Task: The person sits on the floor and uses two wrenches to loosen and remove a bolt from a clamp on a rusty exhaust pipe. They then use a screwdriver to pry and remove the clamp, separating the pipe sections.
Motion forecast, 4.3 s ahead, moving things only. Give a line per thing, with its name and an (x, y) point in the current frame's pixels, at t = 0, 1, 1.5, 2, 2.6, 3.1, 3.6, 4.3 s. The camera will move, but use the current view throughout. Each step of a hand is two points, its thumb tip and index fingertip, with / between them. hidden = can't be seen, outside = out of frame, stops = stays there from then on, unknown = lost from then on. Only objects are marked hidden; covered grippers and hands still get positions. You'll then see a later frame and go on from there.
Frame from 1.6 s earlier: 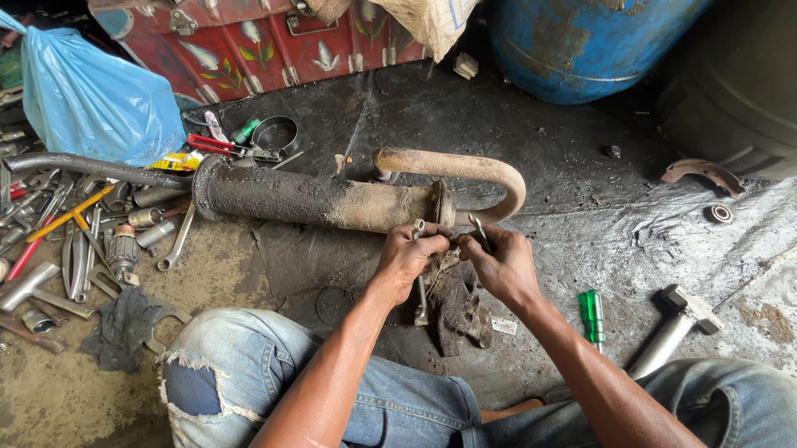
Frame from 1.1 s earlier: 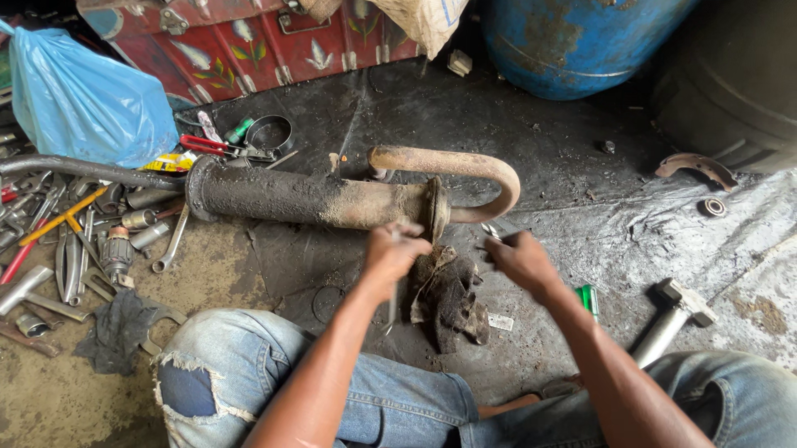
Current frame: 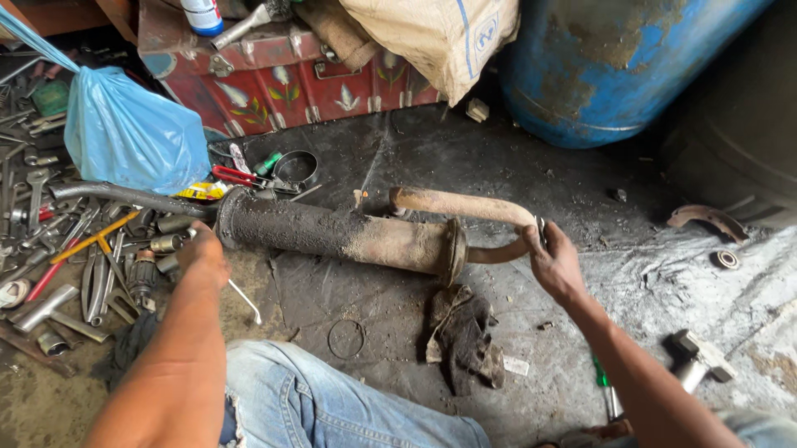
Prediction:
rusty exhaust pipe with muffler: (349, 235) (374, 182) (377, 177) (370, 215) (367, 241) (373, 238) stops
long silver ring wrench: (232, 284) (320, 202) (411, 224) (396, 262) (390, 292) (455, 305) (419, 292) (442, 302)
silver combination wrench: (543, 234) (546, 190) (519, 180) (538, 211) (568, 262) (475, 312) (509, 291) (587, 243)
left hand: (193, 220)/(210, 247) (340, 201)/(328, 218) (430, 230)/(402, 219) (397, 282)/(389, 271) (450, 241)/(433, 239) (445, 231)/(452, 243) (443, 234)/(446, 233) (471, 251)/(474, 249)
right hand: (529, 224)/(525, 232) (527, 186)/(518, 194) (528, 150)/(513, 165) (530, 213)/(515, 218) (568, 270)/(565, 258) (466, 324)/(470, 304) (512, 280)/(504, 273) (580, 242)/(553, 234)

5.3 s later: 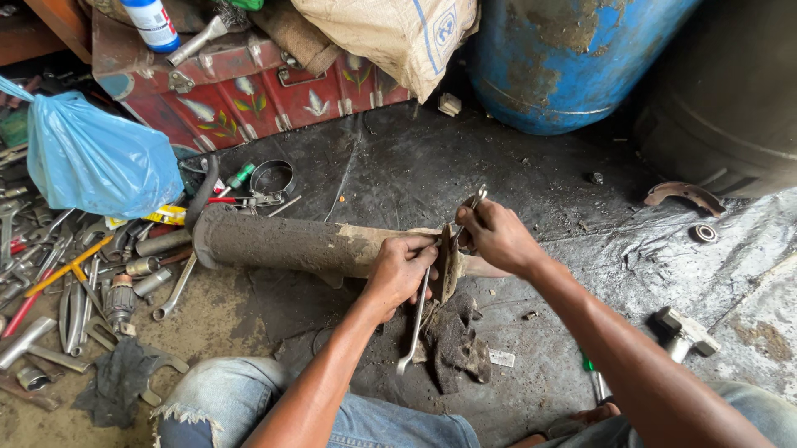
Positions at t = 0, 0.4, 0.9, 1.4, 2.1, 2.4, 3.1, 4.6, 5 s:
long silver ring wrench: (420, 309) (421, 313) (419, 311) (416, 311) (408, 298) (406, 313) (409, 324) (416, 288) (417, 321)
silver combination wrench: (471, 209) (464, 198) (468, 205) (464, 206) (439, 294) (510, 215) (465, 215) (442, 320) (452, 278)
right hand: (463, 207)/(463, 229) (452, 191)/(452, 218) (456, 197)/(458, 220) (451, 204)/(458, 229) (460, 280)/(438, 285) (491, 214)/(481, 237) (452, 203)/(450, 236) (449, 307)/(438, 303) (488, 221)/(475, 241)

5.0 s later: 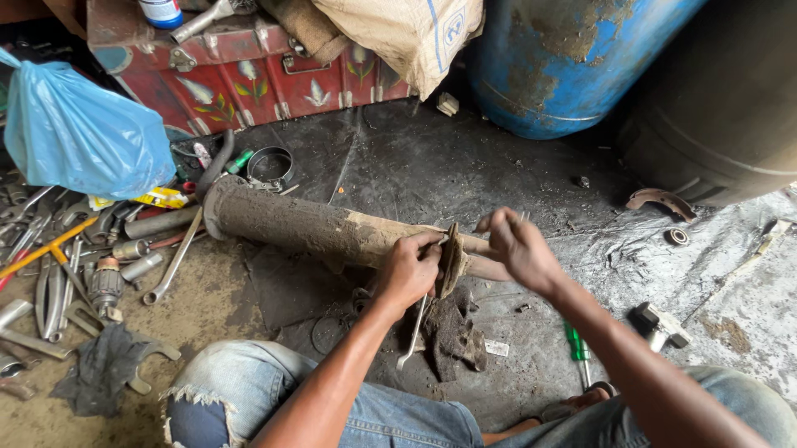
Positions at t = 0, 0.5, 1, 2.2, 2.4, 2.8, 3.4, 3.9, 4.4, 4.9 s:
silver combination wrench: (457, 269) (471, 218) (469, 217) (502, 216) (489, 213) (474, 204) (485, 188) (466, 205) (462, 207) (471, 224)
left hand: (438, 249)/(444, 243) (432, 253)/(444, 250) (429, 254)/(442, 252) (432, 252)/(439, 240) (430, 258)/(442, 244) (434, 263)/(443, 247) (432, 275)/(444, 267) (434, 274)/(442, 272) (434, 278)/(443, 263) (432, 271)/(445, 266)
right hand: (495, 215)/(479, 235) (459, 215)/(458, 237) (459, 212)/(459, 239) (490, 211)/(490, 232) (476, 205)/(481, 231) (467, 183)/(469, 213) (475, 176)/(476, 210) (456, 189)/(464, 219) (456, 202)/(455, 229) (457, 215)/(463, 240)

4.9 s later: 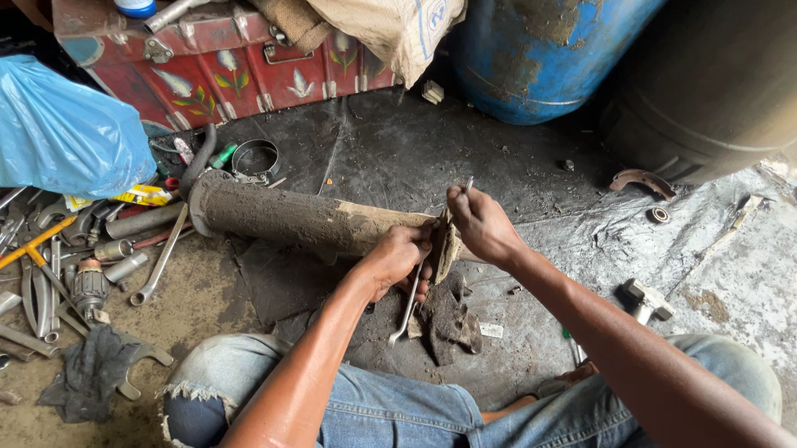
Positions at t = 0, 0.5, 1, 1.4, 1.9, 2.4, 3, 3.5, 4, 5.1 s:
long silver ring wrench: (415, 287) (416, 280) (420, 279) (422, 278) (420, 277) (421, 275) (419, 275) (424, 268) (421, 259) (392, 280)
silver combination wrench: (463, 199) (468, 190) (453, 195) (449, 212) (464, 188) (452, 195) (462, 185) (455, 197) (455, 226) (483, 209)
left hand: (425, 248)/(438, 244) (427, 237)/(441, 245) (426, 242)/(442, 246) (424, 245)/(438, 247) (428, 237)/(443, 243) (424, 242)/(441, 245) (427, 239)/(444, 242) (428, 239)/(444, 243) (427, 228)/(444, 231) (418, 239)/(421, 223)
right hand: (449, 190)/(455, 216) (456, 182)/(456, 208) (450, 187)/(449, 213) (446, 199)/(450, 225) (455, 179)/(458, 207) (443, 187)/(452, 217) (453, 176)/(459, 207) (447, 186)/(457, 214) (441, 219)/(443, 235) (489, 188)/(479, 219)

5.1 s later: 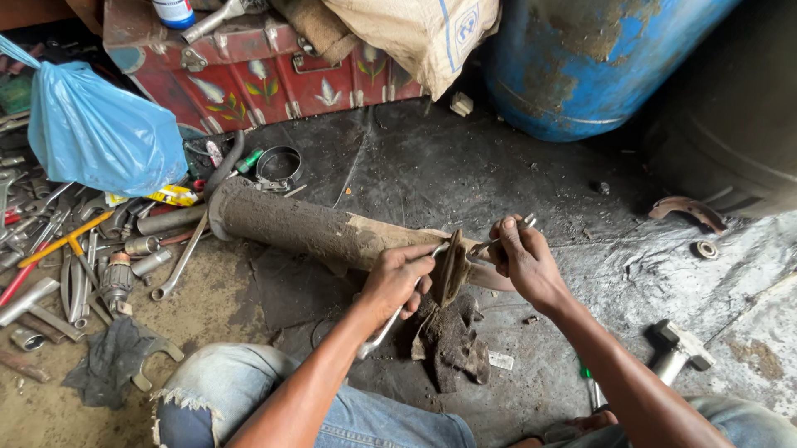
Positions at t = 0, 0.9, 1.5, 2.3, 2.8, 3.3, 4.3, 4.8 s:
long silver ring wrench: (401, 304) (407, 322) (407, 326) (412, 301) (411, 321) (407, 327) stops
silver combination wrench: (502, 238) (472, 207) (467, 216) (448, 293) (536, 217) (484, 218) (477, 215) (478, 207)
left hand: (430, 264)/(436, 246) (433, 280)/(440, 273) (432, 283)/(440, 267) (435, 262)/(451, 252) (435, 272)/(445, 267) (433, 280)/(440, 269) (437, 281)/(442, 270) (437, 284)/(442, 276)
right hand: (509, 216)/(497, 247) (461, 194)/(466, 227) (453, 206)/(469, 237) (463, 298)/(449, 289) (515, 212)/(506, 241) (472, 205)/(474, 235) (468, 203)/(473, 233) (469, 201)/(464, 229)

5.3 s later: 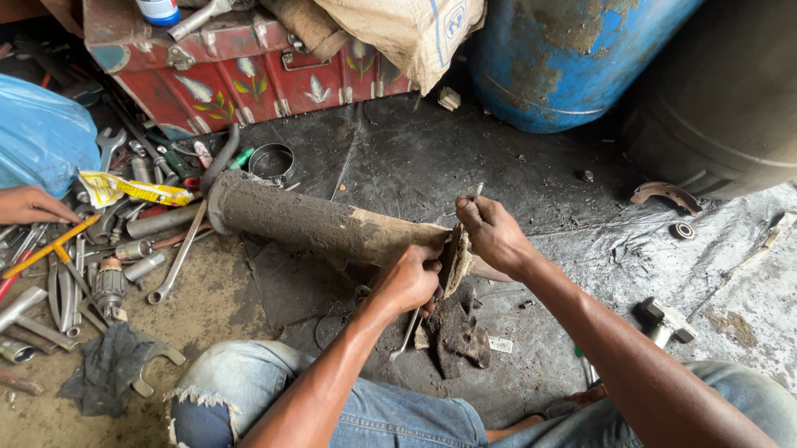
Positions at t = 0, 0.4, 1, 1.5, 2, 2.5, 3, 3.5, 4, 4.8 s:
rusty exhaust pipe with muffler: (349, 233) (352, 235) (352, 242) (357, 241) (374, 232) stops
long silver ring wrench: (415, 316) (419, 310) (421, 285) (429, 261) (525, 211) (525, 211) (515, 203) (517, 206) (553, 188) (460, 231)
silver combination wrench: (473, 204) (469, 233) (454, 289) (452, 291) (453, 318) (530, 202) (526, 224) (526, 230) (537, 199) (504, 223)
left hand: (430, 278)/(442, 247) (433, 273)/(442, 260) (441, 251)/(444, 262) (432, 258)/(455, 247) (438, 245)/(438, 230) (444, 211)/(461, 198) (433, 200)/(443, 197) (459, 196)/(469, 194) (453, 211)/(461, 200) (421, 219)/(423, 209)
right hand: (459, 197)/(467, 227) (461, 229)/(464, 250) (457, 290)/(450, 275) (455, 293)/(441, 262) (461, 316)/(454, 309) (521, 202)/(528, 227) (523, 232)/(529, 240) (513, 240)/(528, 239) (530, 197)/(539, 205) (496, 232)/(496, 218)

